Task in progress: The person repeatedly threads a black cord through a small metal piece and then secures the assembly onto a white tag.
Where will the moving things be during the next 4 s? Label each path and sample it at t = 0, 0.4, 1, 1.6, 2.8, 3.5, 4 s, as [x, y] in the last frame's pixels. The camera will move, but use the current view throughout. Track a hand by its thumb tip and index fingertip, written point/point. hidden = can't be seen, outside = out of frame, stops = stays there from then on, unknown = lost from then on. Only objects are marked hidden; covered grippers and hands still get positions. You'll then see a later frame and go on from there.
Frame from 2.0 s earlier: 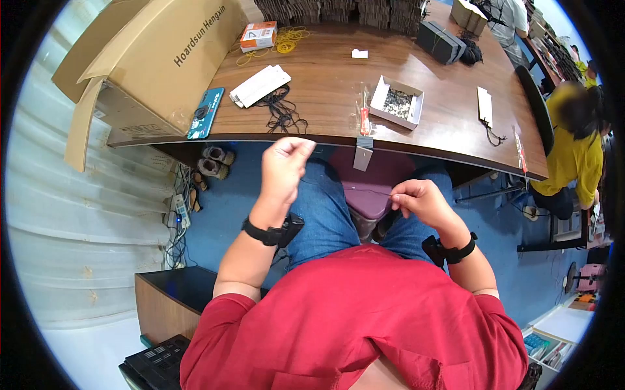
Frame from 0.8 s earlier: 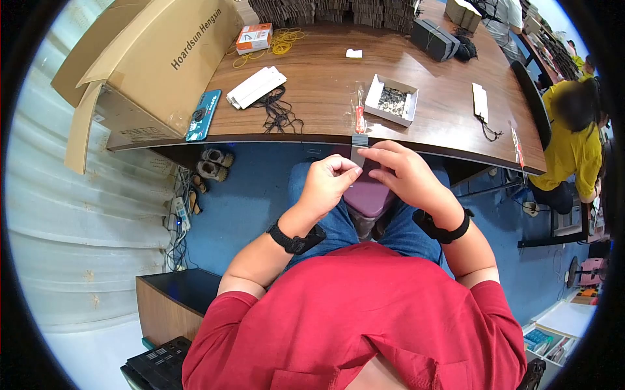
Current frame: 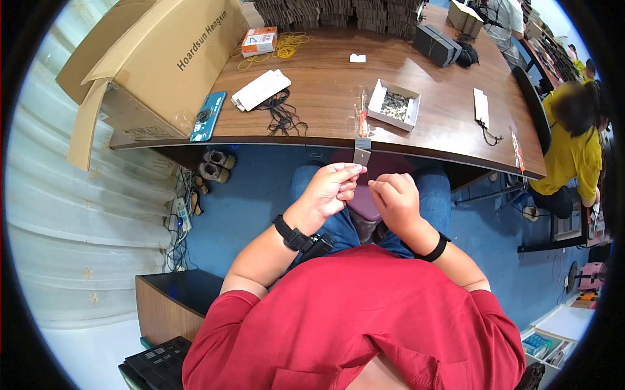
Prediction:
left hand: [358, 165]/[362, 170] [365, 187]/[365, 184] [367, 187]/[370, 186] [367, 182]/[368, 180] [367, 177]/[369, 175] [367, 180]/[368, 177] [355, 177]/[354, 177]
right hand: [373, 189]/[376, 188] [373, 184]/[374, 179] [378, 182]/[379, 190] [371, 183]/[373, 183] [377, 180]/[376, 182] [372, 178]/[372, 178] [375, 185]/[373, 168]

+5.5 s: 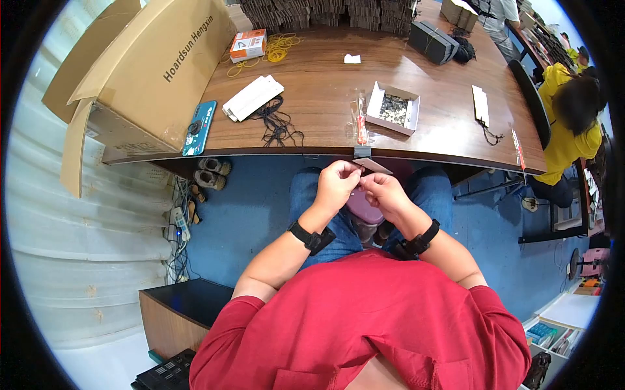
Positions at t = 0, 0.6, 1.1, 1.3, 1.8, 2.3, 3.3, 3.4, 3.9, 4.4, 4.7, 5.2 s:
white paper tag: [374, 166] [357, 166] [358, 173] [359, 173] [357, 175] [355, 187] hidden hidden [370, 202] [362, 206] [377, 202] [380, 221]
black cord: [362, 173] [360, 174] [358, 177] [359, 178] [361, 175] [359, 185] [351, 199] [357, 202] [386, 188] [392, 188] [416, 182] [396, 209]
left hand: [358, 171]/[359, 173] [359, 178]/[359, 176] [357, 181]/[358, 181] [356, 181]/[357, 181] [357, 183]/[357, 183] [355, 192]/[355, 190] [354, 194]/[358, 197] [357, 195]/[361, 197] [377, 214]/[384, 188] [370, 197]/[375, 206] [379, 203]/[375, 213] [378, 223]/[368, 226]
right hand: [362, 177]/[362, 184] [371, 167]/[370, 161] [364, 174]/[369, 164] [366, 174]/[373, 160] [369, 171]/[372, 165] [362, 169]/[360, 170] [361, 209]/[356, 190] [363, 206]/[361, 192] [390, 186]/[384, 195] [408, 192]/[411, 189] [446, 158]/[440, 162] [392, 223]/[392, 210]

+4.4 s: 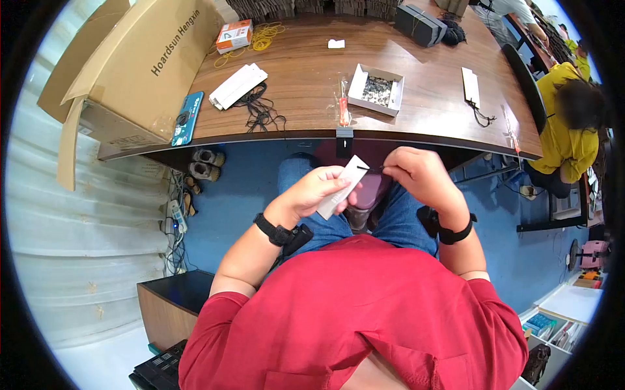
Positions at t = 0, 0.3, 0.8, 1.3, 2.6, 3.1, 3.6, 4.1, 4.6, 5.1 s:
white paper tag: [342, 186] [358, 182] [363, 202] [469, 95] stops
black cord: [374, 169] [399, 161] [379, 191] [464, 127] [458, 120] stops
white paper tag: hidden hidden hidden hidden [227, 83] [231, 83] [348, 152] [345, 166] [344, 148] [344, 148]
black cord: hidden hidden hidden hidden [242, 98] hidden hidden hidden [340, 160] [350, 157]
left hand: [350, 177]/[356, 187] [360, 184]/[358, 195] [361, 205]/[351, 208] [278, 134]/[283, 124] [233, 103]/[235, 100] [232, 99]/[228, 98] [327, 166]/[330, 170] [319, 159]/[326, 161] [338, 161]/[345, 165] [342, 159]/[345, 158]
right hand: [390, 172]/[393, 168] [428, 135]/[422, 139] [375, 204]/[374, 191] [472, 109]/[474, 106] [354, 215]/[351, 208] [354, 218]/[350, 207] [357, 150]/[350, 151] [348, 164]/[350, 164] [346, 161]/[346, 155] [380, 94]/[381, 90]

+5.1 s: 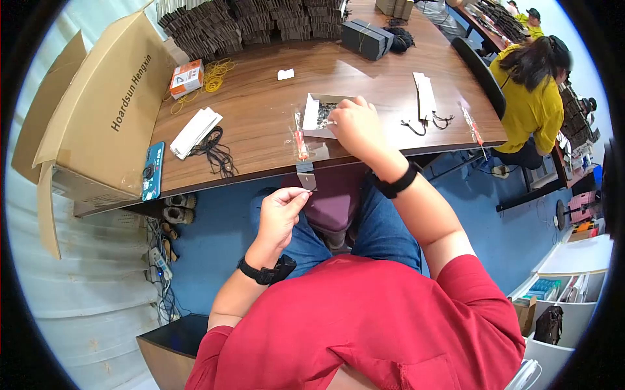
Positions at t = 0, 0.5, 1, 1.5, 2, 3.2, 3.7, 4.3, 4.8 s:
black cord: [313, 191] [312, 197] [309, 196] [300, 184] [302, 185] [282, 207] [304, 217] [294, 210] [302, 190]
small metal piece: hidden hidden hidden [311, 164] [307, 181] hidden hidden hidden hidden
left hand: [306, 194]/[309, 192] [307, 197]/[310, 197] [303, 197]/[306, 195] [295, 187]/[298, 187] [295, 189]/[298, 189] [258, 175]/[267, 173] [200, 175]/[205, 171] [292, 187]/[297, 188] [298, 190]/[300, 192]
right hand: [333, 122]/[334, 118] [333, 109]/[334, 105] [339, 119]/[338, 121] [319, 166]/[311, 160] [310, 181]/[306, 172] [295, 227]/[293, 230] [324, 215]/[323, 219] [301, 194]/[290, 172] [310, 186]/[304, 174]

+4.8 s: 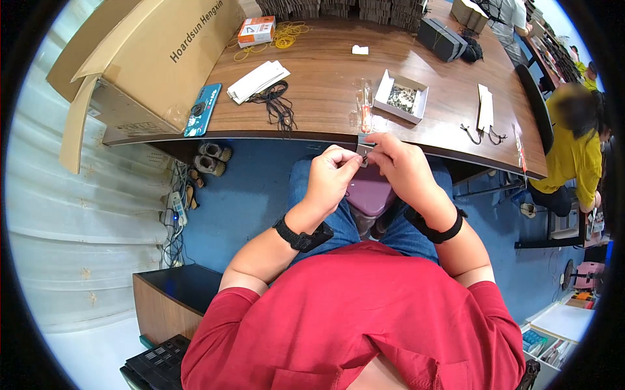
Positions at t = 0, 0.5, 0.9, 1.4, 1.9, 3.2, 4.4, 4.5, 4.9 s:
black cord: [364, 159] [364, 156] [358, 154] [351, 151] [363, 157] [371, 173] stops
left hand: [359, 158]/[361, 161] [356, 156]/[356, 158] [349, 152]/[351, 155] [342, 150]/[344, 151] [354, 158]/[356, 158] [360, 174]/[361, 179] [368, 183]/[369, 179] stops
right hand: [374, 156]/[371, 142] [379, 165]/[380, 147] [384, 157]/[382, 146] [372, 177]/[371, 174] unknown

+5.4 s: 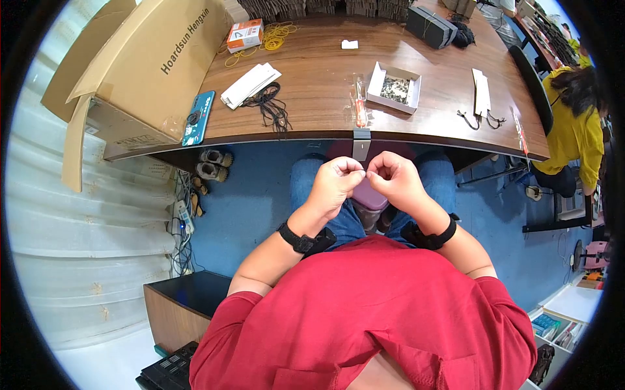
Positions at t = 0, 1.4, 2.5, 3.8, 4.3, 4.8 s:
black cord: [366, 175] [370, 164] [373, 171] [364, 171] [360, 160] [363, 157]
left hand: [361, 171]/[362, 169] [365, 167]/[367, 163] [370, 174]/[370, 173] [363, 168]/[362, 170] [350, 156]/[352, 154] [363, 159]/[366, 156]
right hand: [368, 174]/[369, 174] [375, 166]/[376, 169] [375, 176]/[371, 169] [365, 180]/[366, 175] [373, 156]/[368, 160] [365, 162]/[364, 172]

